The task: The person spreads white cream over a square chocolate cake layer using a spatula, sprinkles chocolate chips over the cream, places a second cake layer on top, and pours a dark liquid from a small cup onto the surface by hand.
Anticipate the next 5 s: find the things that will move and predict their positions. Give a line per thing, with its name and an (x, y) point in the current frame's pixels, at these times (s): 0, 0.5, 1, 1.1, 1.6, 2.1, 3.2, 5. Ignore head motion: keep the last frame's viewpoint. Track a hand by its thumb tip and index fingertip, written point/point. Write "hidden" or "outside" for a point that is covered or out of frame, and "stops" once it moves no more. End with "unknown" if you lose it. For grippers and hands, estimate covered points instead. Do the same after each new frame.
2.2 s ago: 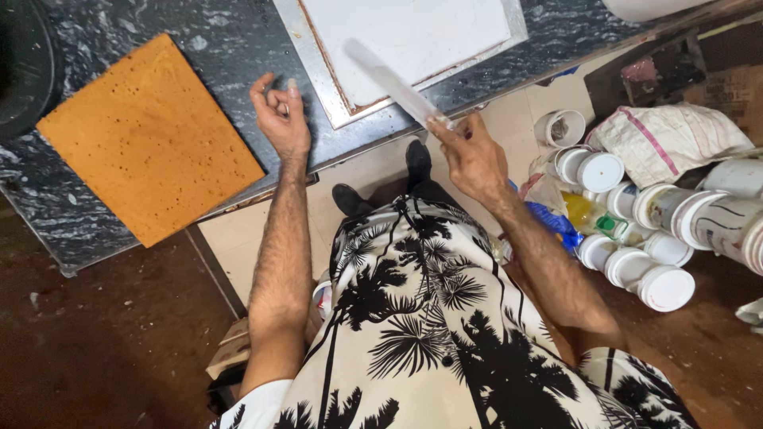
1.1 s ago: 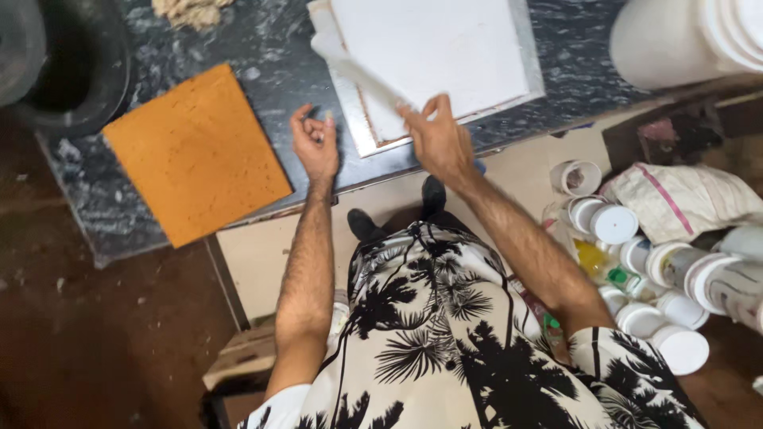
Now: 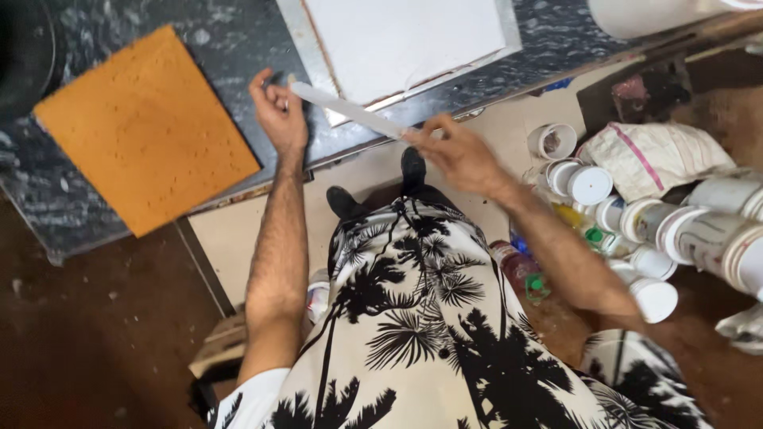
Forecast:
blue-handled metal spatula: (391, 129) (441, 65) (576, 12) (620, 28) (504, 174) (418, 168) (366, 149) outside
left hand: (292, 85)/(271, 73) (283, 80)/(254, 75) (259, 88)/(236, 89) (254, 93)/(227, 89) (246, 92)/(228, 83) (265, 82)/(249, 69) (266, 79)/(248, 65) (245, 72)/(220, 66)
right hand: (425, 153)/(404, 138) (449, 77)/(438, 63) (604, 30)/(592, 23) (641, 40)/(620, 24) (508, 201)/(503, 180) (415, 194)/(419, 172) (379, 175)/(378, 150) outside

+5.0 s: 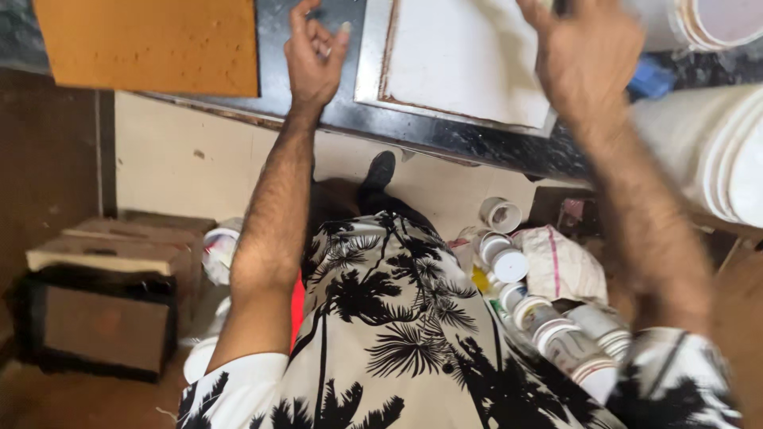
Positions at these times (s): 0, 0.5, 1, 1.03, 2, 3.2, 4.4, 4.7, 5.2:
blue-handled metal spatula: (560, 18) (504, 31) (655, 149) (647, 162) (612, 35) (649, 253) (588, 110) (570, 84) (580, 78)
right hand: (560, 39)/(532, 17) (515, 51)/(476, 37) (681, 173)/(643, 141) (684, 191)/(645, 156) (599, 67)/(610, 33) (625, 285)/(651, 257) (576, 149)/(597, 119) (557, 109)/(567, 82) (566, 103)/(579, 75)

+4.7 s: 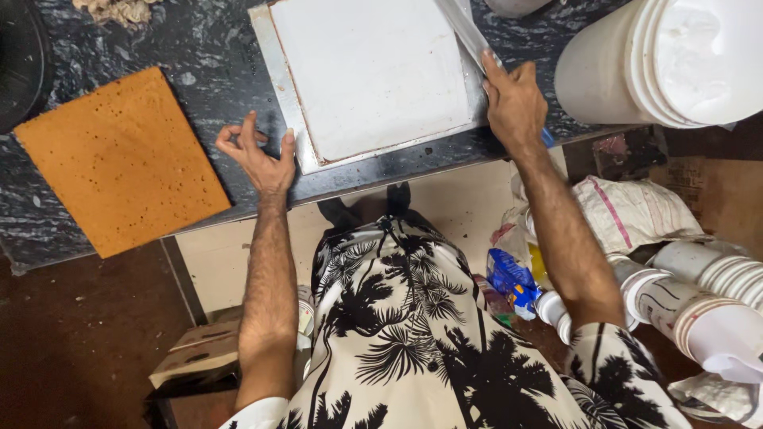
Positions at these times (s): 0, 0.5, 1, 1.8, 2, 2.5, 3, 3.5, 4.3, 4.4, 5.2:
blue-handled metal spatula: (486, 57) (497, 47) (498, 52) (479, 152) (471, 54) outside (337, 31) (373, 117) (706, 128) (710, 124) (739, 89)
left hand: (292, 131)/(249, 112) (288, 128)/(247, 110) (286, 127)/(247, 109) (291, 128)/(249, 108) (292, 128)/(253, 110) (298, 133)/(258, 116) (290, 132)/(262, 117) (283, 132)/(258, 115) (265, 140)/(238, 132) (266, 136)/(238, 130) (260, 131)/(233, 128)
right hand: (486, 84)/(482, 57) (496, 74)/(494, 45) (495, 80)/(499, 49) (475, 173)/(480, 144) (471, 75)/(466, 44) outside (367, 62)/(372, 43) (399, 129)/(391, 114) (705, 133)/(690, 126) (690, 134)/(679, 126) (522, 176)/(518, 156)

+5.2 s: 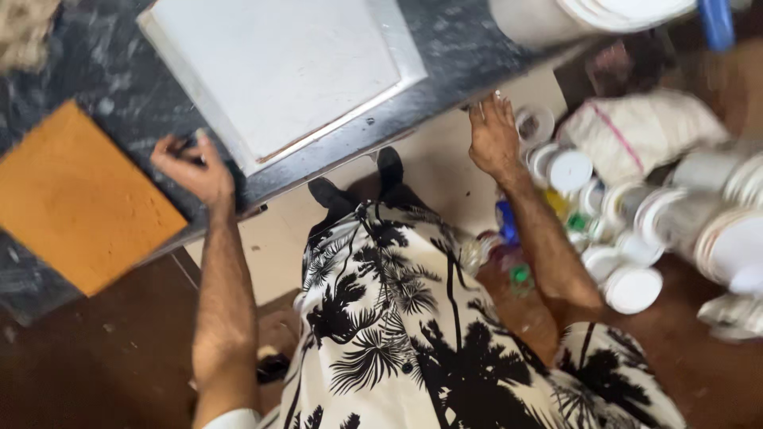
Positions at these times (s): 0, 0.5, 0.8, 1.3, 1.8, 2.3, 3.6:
left hand: (197, 135)/(169, 137) (205, 147)/(173, 149) (207, 149)/(176, 152) (208, 152)/(177, 155) (211, 149)/(183, 154) (204, 145)/(177, 150) (203, 141)/(186, 142)
right hand: (483, 132)/(475, 111) (447, 93)/(450, 86) (442, 78)/(447, 70) (442, 74)/(450, 61) (433, 82)/(443, 64) (444, 91)/(453, 67) (279, 40)/(273, 38)

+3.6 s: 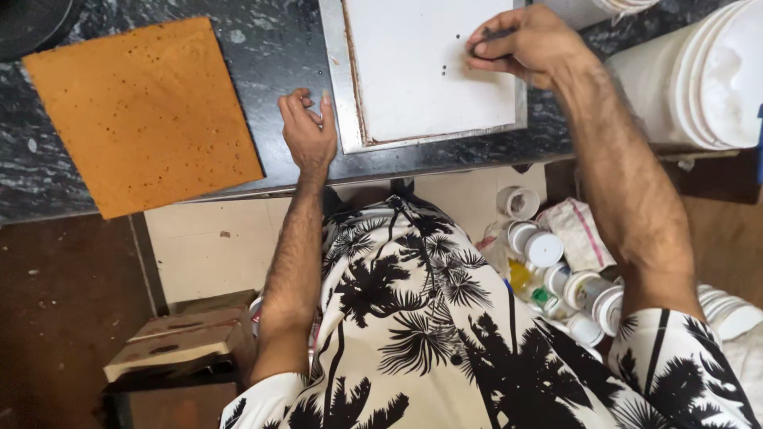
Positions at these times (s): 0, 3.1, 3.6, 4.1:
handful of chocolate chips: (486, 43) hidden (520, 67) (526, 10)
left hand: (327, 99)/(307, 93) (327, 101)/(306, 94) (341, 75)/(317, 72) (343, 79)/(319, 74)

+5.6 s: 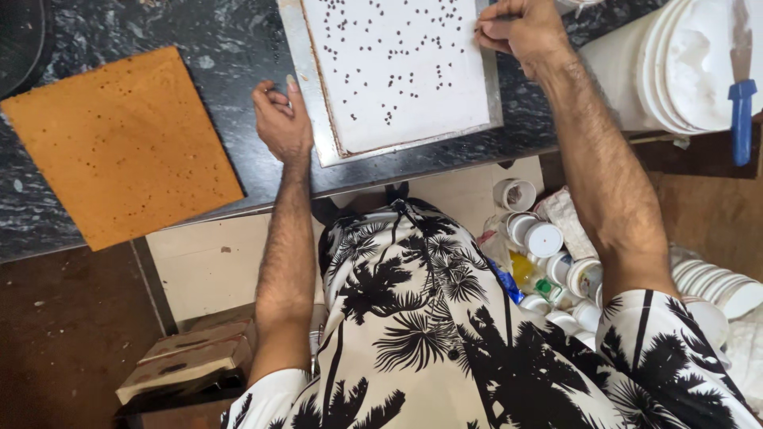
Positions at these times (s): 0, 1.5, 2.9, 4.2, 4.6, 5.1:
handful of chocolate chips: (484, 30) (484, 74) (367, 95) (423, 62) stops
left hand: (293, 83)/(272, 82) (294, 81)/(272, 79) (285, 83)/(265, 79) (234, 91)/(216, 85) (242, 90)/(222, 89) (263, 81)/(243, 79)
right hand: (485, 28)/(483, 23) (495, 67)/(489, 64) (370, 102)/(357, 82) (496, 123)/(510, 111) (488, 104)/(494, 99) (499, 93)/(495, 90)

